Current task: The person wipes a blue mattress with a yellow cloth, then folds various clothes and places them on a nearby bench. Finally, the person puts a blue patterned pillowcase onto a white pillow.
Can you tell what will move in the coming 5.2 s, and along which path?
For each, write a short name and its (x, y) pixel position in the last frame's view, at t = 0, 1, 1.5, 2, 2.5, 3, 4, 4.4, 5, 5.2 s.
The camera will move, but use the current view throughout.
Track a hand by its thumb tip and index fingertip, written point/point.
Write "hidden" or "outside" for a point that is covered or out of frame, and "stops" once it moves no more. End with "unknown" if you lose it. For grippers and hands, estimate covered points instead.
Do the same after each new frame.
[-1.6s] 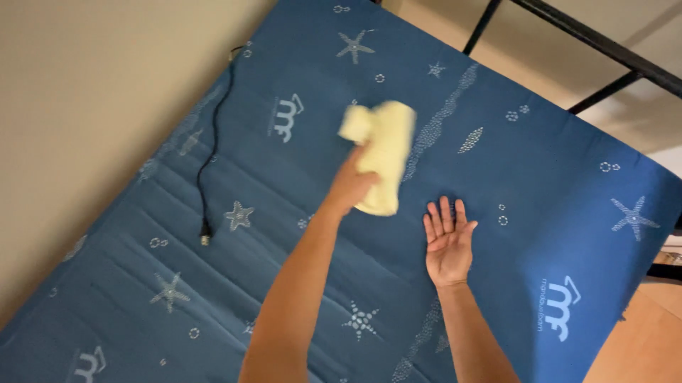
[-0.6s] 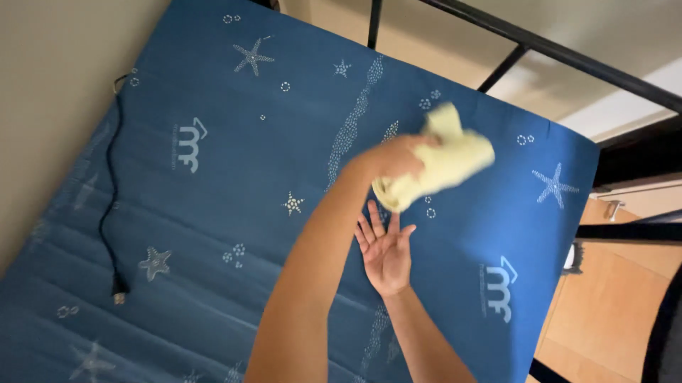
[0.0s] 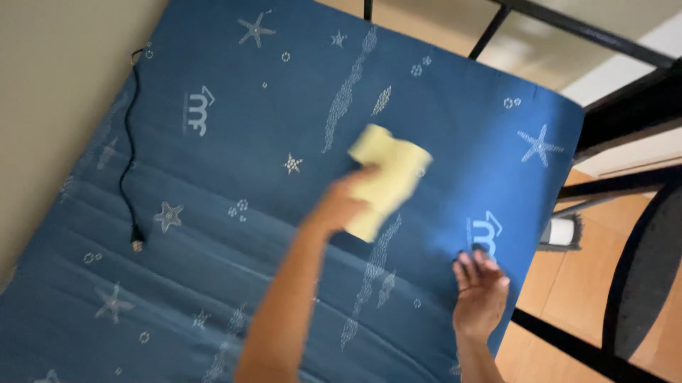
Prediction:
pale yellow cloth: (388, 179) (473, 139) (432, 213) (409, 222) (453, 284) (428, 273) outside outside outside outside
left hand: (366, 208)/(372, 172) (461, 148)/(465, 119) (396, 220)/(416, 191) (389, 249)/(393, 211) (420, 302)/(424, 257) (405, 301)/(418, 272) outside outside outside outside
right hand: (505, 281)/(481, 262) (471, 288)/(465, 267) (484, 262)/(474, 244) (491, 334)/(490, 318) (477, 352)/(477, 340) (455, 346)/(430, 328) outside outside outside outside

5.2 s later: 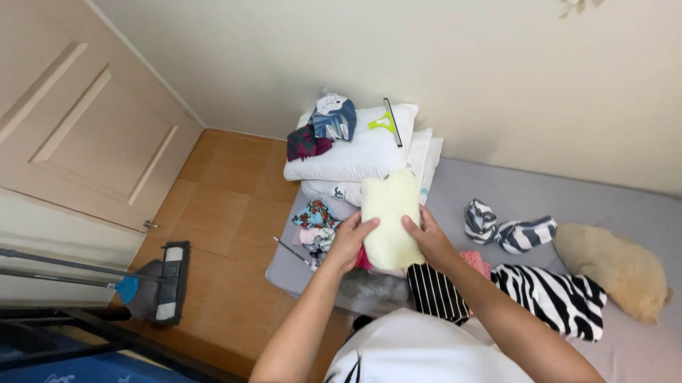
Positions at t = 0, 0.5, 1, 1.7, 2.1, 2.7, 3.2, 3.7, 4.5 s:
pale yellow cloth: (391, 221) (398, 238) (404, 251) (369, 244) (340, 262) (329, 231) (284, 211) (253, 219) (214, 187)
left hand: (377, 219)/(380, 212) (387, 229)/(390, 214) (401, 241)/(404, 223) (331, 230)/(351, 207) (277, 233)/(301, 218) (256, 210)/(267, 197) (192, 174)/(218, 175) (153, 181)/(180, 168) (124, 130)/(156, 127)
right hand: (406, 218)/(406, 205) (429, 219)/(410, 218) (442, 242)/(428, 230) (388, 229)/(377, 216) (339, 233)/(309, 223) (310, 204)/(304, 204) (245, 186)/(243, 178) (195, 212)/(200, 204) (132, 133)/(161, 141)

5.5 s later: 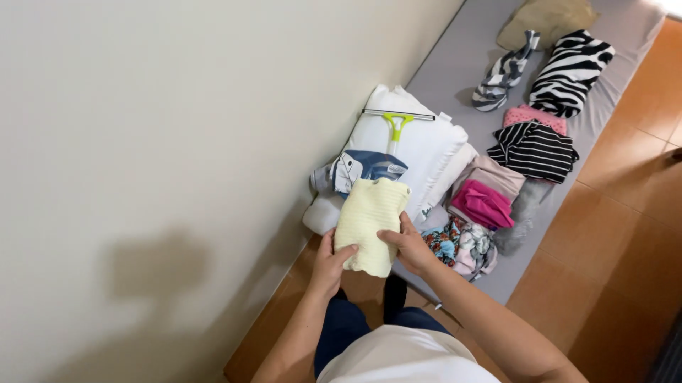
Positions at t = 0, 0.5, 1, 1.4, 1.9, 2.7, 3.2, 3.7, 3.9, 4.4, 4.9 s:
pale yellow cloth: (371, 226) (347, 173) (338, 125) (335, 118) stops
dark cloth with magenta polka dots: (375, 170) (375, 170) (375, 170) (375, 170) (375, 170) (375, 170) (375, 170) (375, 170) (375, 170) (356, 187) (359, 190)
left hand: (355, 244)/(347, 225) (330, 177)/(327, 169) (325, 142)/(316, 129) (324, 147)/(329, 137) (327, 151)/(326, 150) (353, 225)/(353, 223) (325, 219)/(329, 210) (327, 201)/(331, 197) (326, 187)/(331, 187) (344, 168)/(346, 164) (351, 180)/(361, 167)
right hand: (381, 232)/(386, 208) (358, 176)/(371, 169) (346, 140)/(356, 123) (338, 159)/(341, 149) (335, 147)/(341, 142) (380, 229)/(383, 219) (373, 242)/(374, 233) (358, 220)/(359, 214) (345, 212)/(353, 206) (342, 194)/(357, 184) (345, 191)/(347, 188)

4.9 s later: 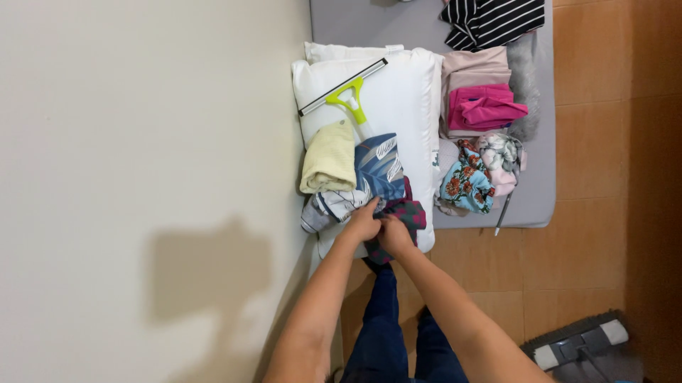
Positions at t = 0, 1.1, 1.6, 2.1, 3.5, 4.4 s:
dark cloth with magenta polka dots: (397, 227) (421, 253) (485, 318) (495, 286) (643, 169) (543, 102)
left hand: (378, 219)/(376, 195) (417, 278)/(413, 244) (483, 357)/(493, 326) (465, 271)/(452, 225) (632, 190)/(588, 148) (508, 123)/(499, 103)
right hand: (376, 232)/(376, 226) (427, 282)/(423, 267) (495, 302)/(495, 277) (524, 302)/(510, 266) outside/(640, 143) (539, 120)/(529, 109)

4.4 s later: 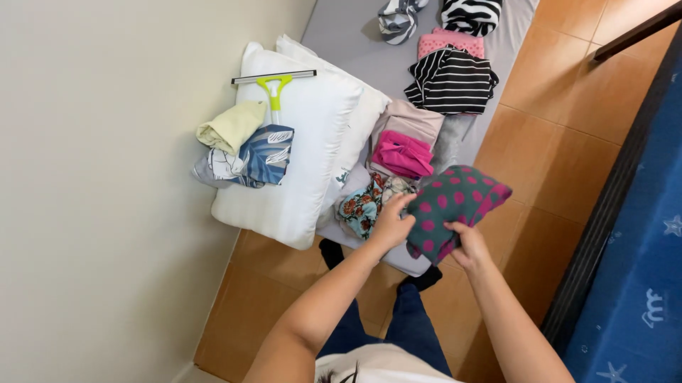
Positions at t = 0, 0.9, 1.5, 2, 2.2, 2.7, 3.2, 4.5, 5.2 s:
pale yellow cloth: (231, 127) (231, 127) (231, 127) (231, 127) (236, 154) (251, 157) (241, 174) (417, 122) (388, 126)
dark cloth with magenta polka dots: (452, 210) (402, 131) (388, 146) stops
blue and white leaf-patterned pillowcase: (259, 156) (259, 156) (259, 156) (259, 156) (259, 156) (263, 178) (255, 189) (464, 138) (441, 134)
left hand: (413, 217)/(414, 195) (383, 162)/(380, 158) (328, 175)/(328, 173) (226, 186)/(197, 178) (226, 167)/(192, 163) (233, 175)/(220, 166) (219, 204)/(208, 198) (418, 140)/(407, 130) (398, 129)/(388, 122)
right hand: (446, 223)/(445, 209) (402, 152)/(407, 133) (342, 177)/(339, 169) (278, 194)/(301, 187) (272, 191)/(288, 198) (266, 188)/(272, 194) (258, 208)/(261, 204) (441, 158)/(432, 152) (418, 152)/(416, 156)

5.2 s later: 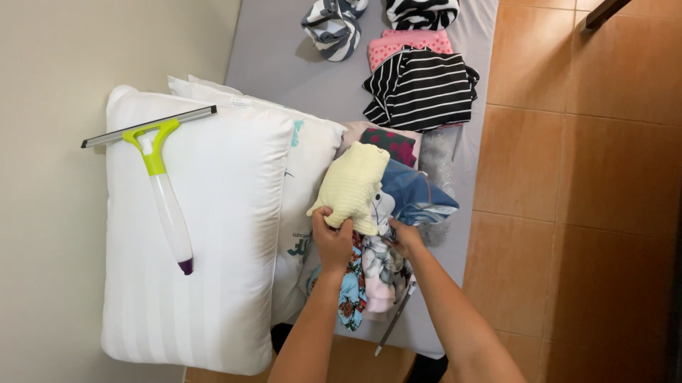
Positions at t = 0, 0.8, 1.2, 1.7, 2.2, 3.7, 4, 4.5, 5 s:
pale yellow cloth: (353, 187) (360, 174) (393, 184) (407, 184) stops
blue and white leaf-patterned pillowcase: (411, 199) (463, 192) (488, 221) (475, 219) (377, 304) (281, 328) (318, 302) (363, 236) (378, 210)
green and white squeegee: (155, 160) (155, 160) (155, 160) (155, 160) (155, 160) (268, 221) (303, 192) (371, 148) (376, 145)
left hand: (348, 219)/(334, 213) (356, 215)/(340, 210) (400, 217)/(392, 211) (399, 215)/(397, 209) (362, 270)/(361, 265) (303, 285)/(295, 261) (326, 268)/(318, 246) (363, 201)/(354, 196) (375, 173)/(365, 176)
right hand: (390, 218)/(390, 221) (469, 210)/(471, 198) (489, 238)/(486, 227) (475, 237)/(470, 231) (411, 274)/(406, 273) (348, 291)/(356, 283) (372, 278)/(378, 272) (390, 232)/(393, 226) (400, 217)/(401, 211)

